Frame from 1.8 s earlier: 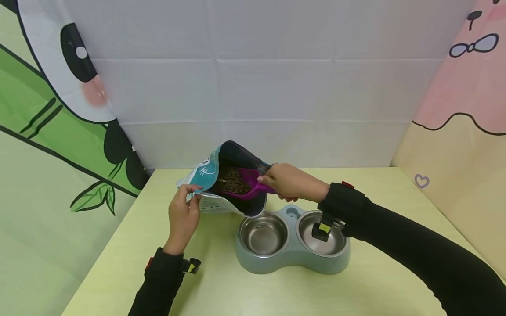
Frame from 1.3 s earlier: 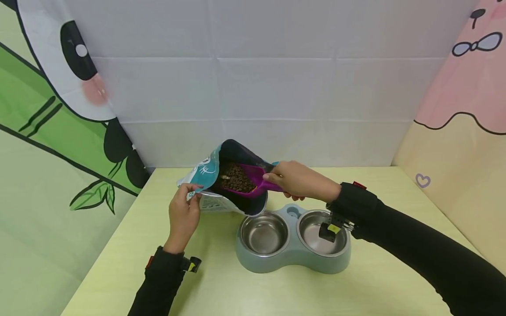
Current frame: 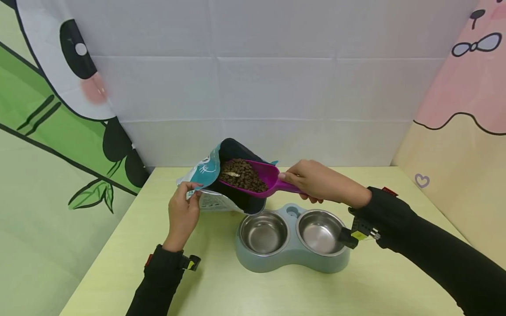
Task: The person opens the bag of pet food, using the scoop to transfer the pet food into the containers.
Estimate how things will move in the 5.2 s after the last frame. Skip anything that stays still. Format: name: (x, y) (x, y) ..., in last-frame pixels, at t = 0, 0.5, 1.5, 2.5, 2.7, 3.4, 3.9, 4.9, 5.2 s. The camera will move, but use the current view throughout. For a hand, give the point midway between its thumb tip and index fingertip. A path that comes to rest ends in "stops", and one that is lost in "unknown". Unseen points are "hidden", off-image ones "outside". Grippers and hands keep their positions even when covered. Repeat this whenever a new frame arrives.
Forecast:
purple plastic scoop: (265, 179) (270, 179) (304, 176) (343, 186) (352, 196) (364, 221) (365, 223) (360, 223) (360, 222)
right hand: (276, 186) (283, 187) (315, 181) (358, 192) (365, 202) (377, 221) (373, 220) (367, 218) (368, 217)

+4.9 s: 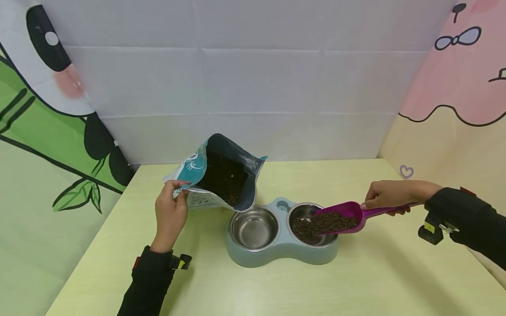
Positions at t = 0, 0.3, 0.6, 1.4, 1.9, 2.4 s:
purple plastic scoop: (350, 216) (351, 215) (352, 214) (351, 210) (348, 205) (343, 198)
right hand: (357, 210) (358, 209) (359, 208) (358, 204) (355, 199) (350, 193)

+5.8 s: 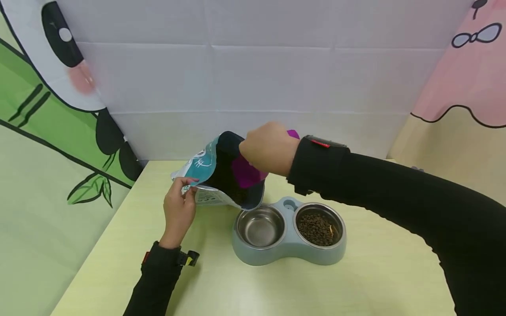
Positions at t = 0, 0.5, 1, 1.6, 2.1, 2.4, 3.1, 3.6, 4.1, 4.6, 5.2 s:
purple plastic scoop: (251, 169) (252, 158) (245, 166) (254, 162) (261, 162) (261, 163) (247, 179) (246, 179) (241, 177) (240, 176) (244, 172)
right hand: (256, 158) (241, 171) (237, 178) (242, 175) (243, 172) (243, 172) (241, 173) (238, 174) (235, 176) (236, 173) (245, 170)

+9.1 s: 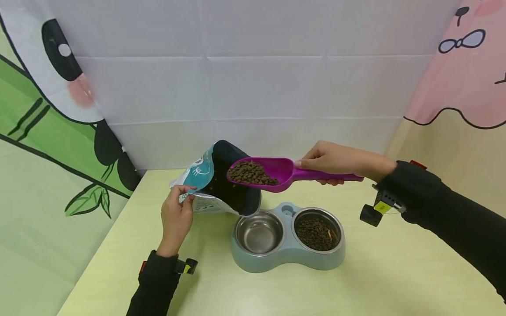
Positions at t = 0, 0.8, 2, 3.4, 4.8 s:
purple plastic scoop: (278, 174) (307, 174) (316, 202) (293, 215) (291, 211)
right hand: (292, 172) (323, 172) (327, 197) (303, 208) (296, 203)

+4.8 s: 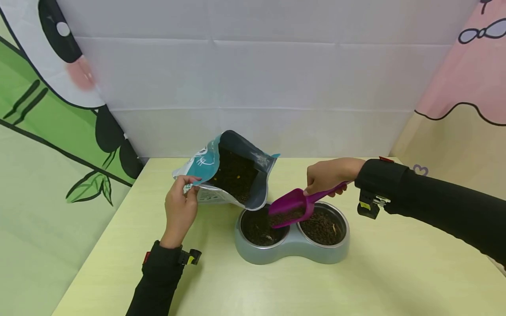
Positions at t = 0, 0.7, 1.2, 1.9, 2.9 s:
purple plastic scoop: (298, 206) (293, 203) (299, 198) (320, 191) (307, 162)
right hand: (304, 198) (301, 195) (308, 192) (331, 185) (322, 155)

